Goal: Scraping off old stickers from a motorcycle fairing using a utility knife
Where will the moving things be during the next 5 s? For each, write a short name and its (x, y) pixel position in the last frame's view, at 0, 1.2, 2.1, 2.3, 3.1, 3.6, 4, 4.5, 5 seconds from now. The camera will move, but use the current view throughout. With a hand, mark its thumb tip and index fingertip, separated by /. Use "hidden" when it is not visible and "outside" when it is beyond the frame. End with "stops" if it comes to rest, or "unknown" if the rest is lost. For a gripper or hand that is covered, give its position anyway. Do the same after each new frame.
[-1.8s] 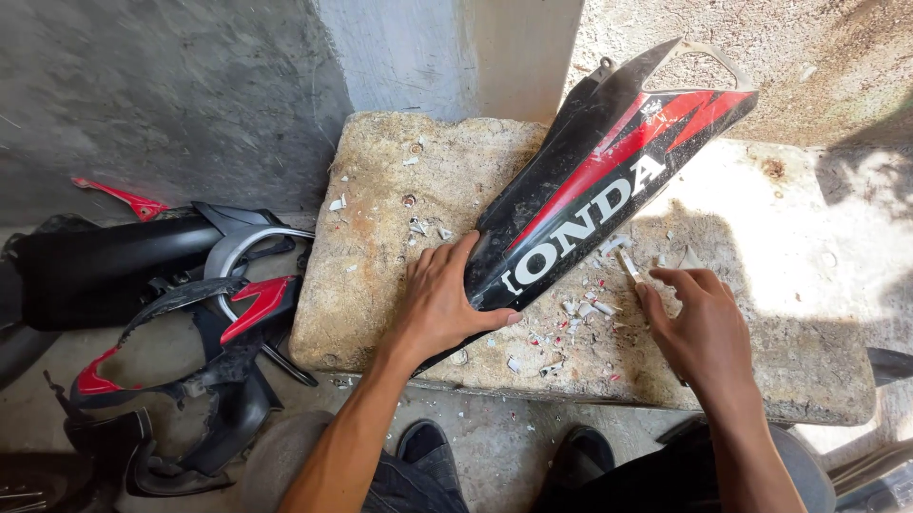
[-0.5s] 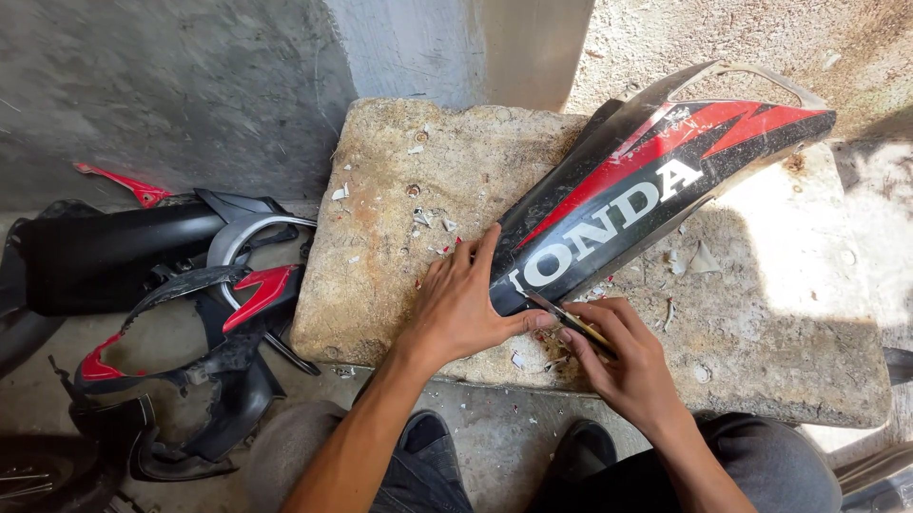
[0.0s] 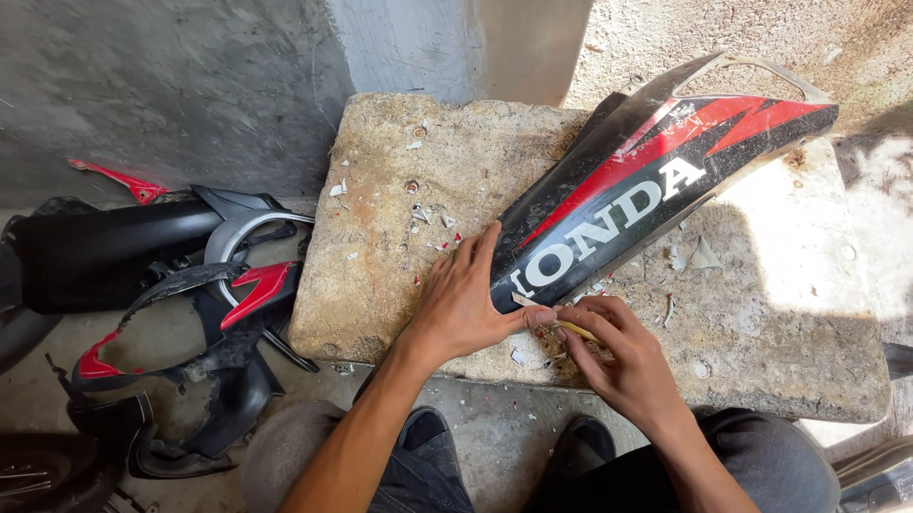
right hand: (565, 337)/(561, 316) (557, 336)/(554, 315) (561, 327)/(556, 312) (560, 326)/(557, 312) (574, 327)/(562, 313) (573, 324)/(559, 313) (572, 322)/(557, 309) stops

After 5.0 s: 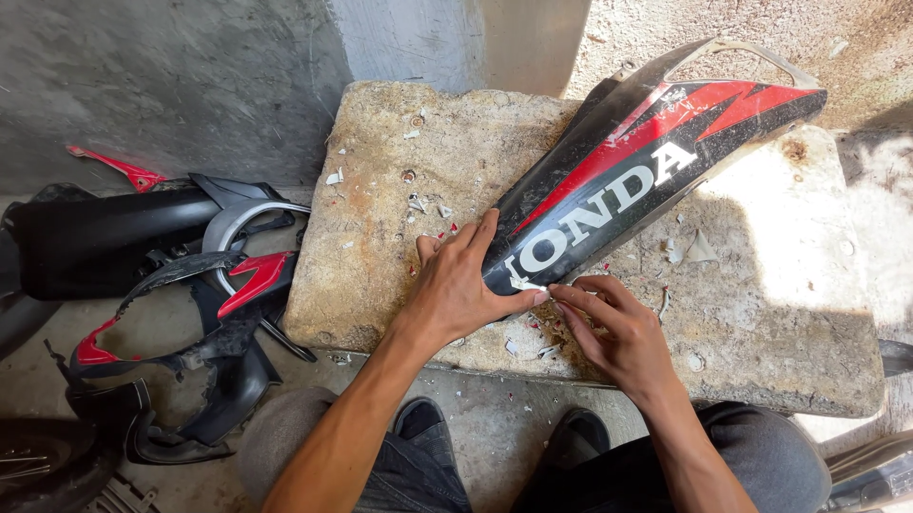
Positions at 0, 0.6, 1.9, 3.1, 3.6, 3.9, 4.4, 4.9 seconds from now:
yellow utility knife: (572, 301) (574, 306) (578, 318) (642, 296) stops
left hand: (538, 297)/(494, 211) (547, 302)/(494, 212) (549, 297)/(493, 211) (542, 315)/(491, 212) stops
right hand: (565, 309)/(551, 296) (566, 311)/(554, 297) (556, 310)/(548, 301) (535, 300)/(541, 287) (557, 274)/(560, 262) (542, 297)/(535, 284) (539, 291)/(540, 284) (555, 285)/(557, 290)

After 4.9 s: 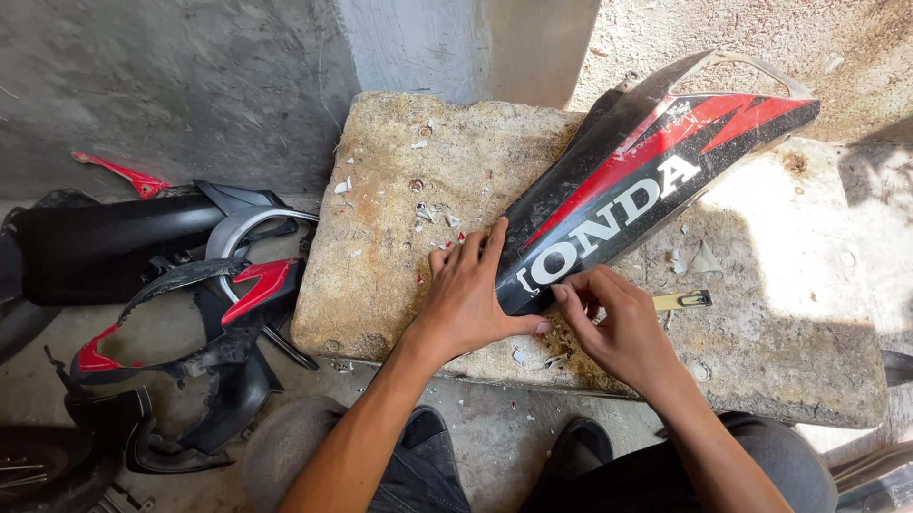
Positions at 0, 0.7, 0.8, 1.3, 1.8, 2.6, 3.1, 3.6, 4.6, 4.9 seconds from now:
left hand: (548, 326)/(502, 219) (537, 319)/(505, 219) (534, 320)/(505, 222) (532, 311)/(507, 220) (538, 320)/(506, 218) (537, 317)/(506, 217) (529, 308)/(512, 221) (542, 312)/(513, 223) (520, 310)/(517, 226) (531, 310)/(517, 226)
right hand: (563, 292)/(565, 297) (535, 311)/(533, 296) (537, 308)/(539, 298) (539, 302)/(539, 289) (536, 296)/(534, 287) (538, 294)/(535, 285) (541, 306)/(541, 299) (539, 308)/(539, 294) (534, 303)/(531, 307) (539, 305)/(537, 306)

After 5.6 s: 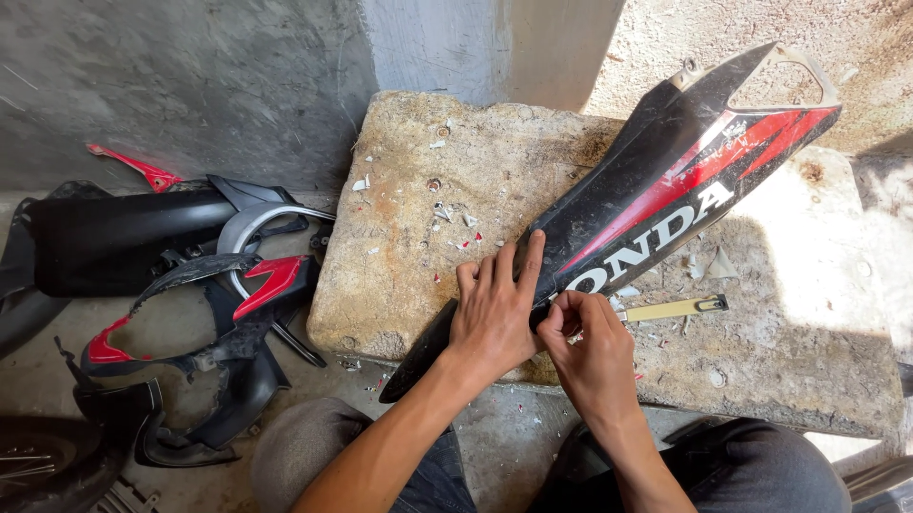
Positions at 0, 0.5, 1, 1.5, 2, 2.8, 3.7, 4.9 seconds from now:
left hand: (549, 310)/(533, 231) (558, 319)/(534, 230) (561, 335)/(533, 230) (565, 325)/(531, 229) (553, 313)/(531, 228) (561, 309)/(533, 228) (562, 333)/(531, 228) (538, 306)/(534, 228)
right hand: (551, 318)/(554, 309) (564, 320)/(568, 313) (581, 326)/(584, 324) (555, 322)/(560, 306) (559, 317)/(565, 301) (559, 310)/(566, 309) (603, 316)/(606, 314) (551, 302)/(552, 299)

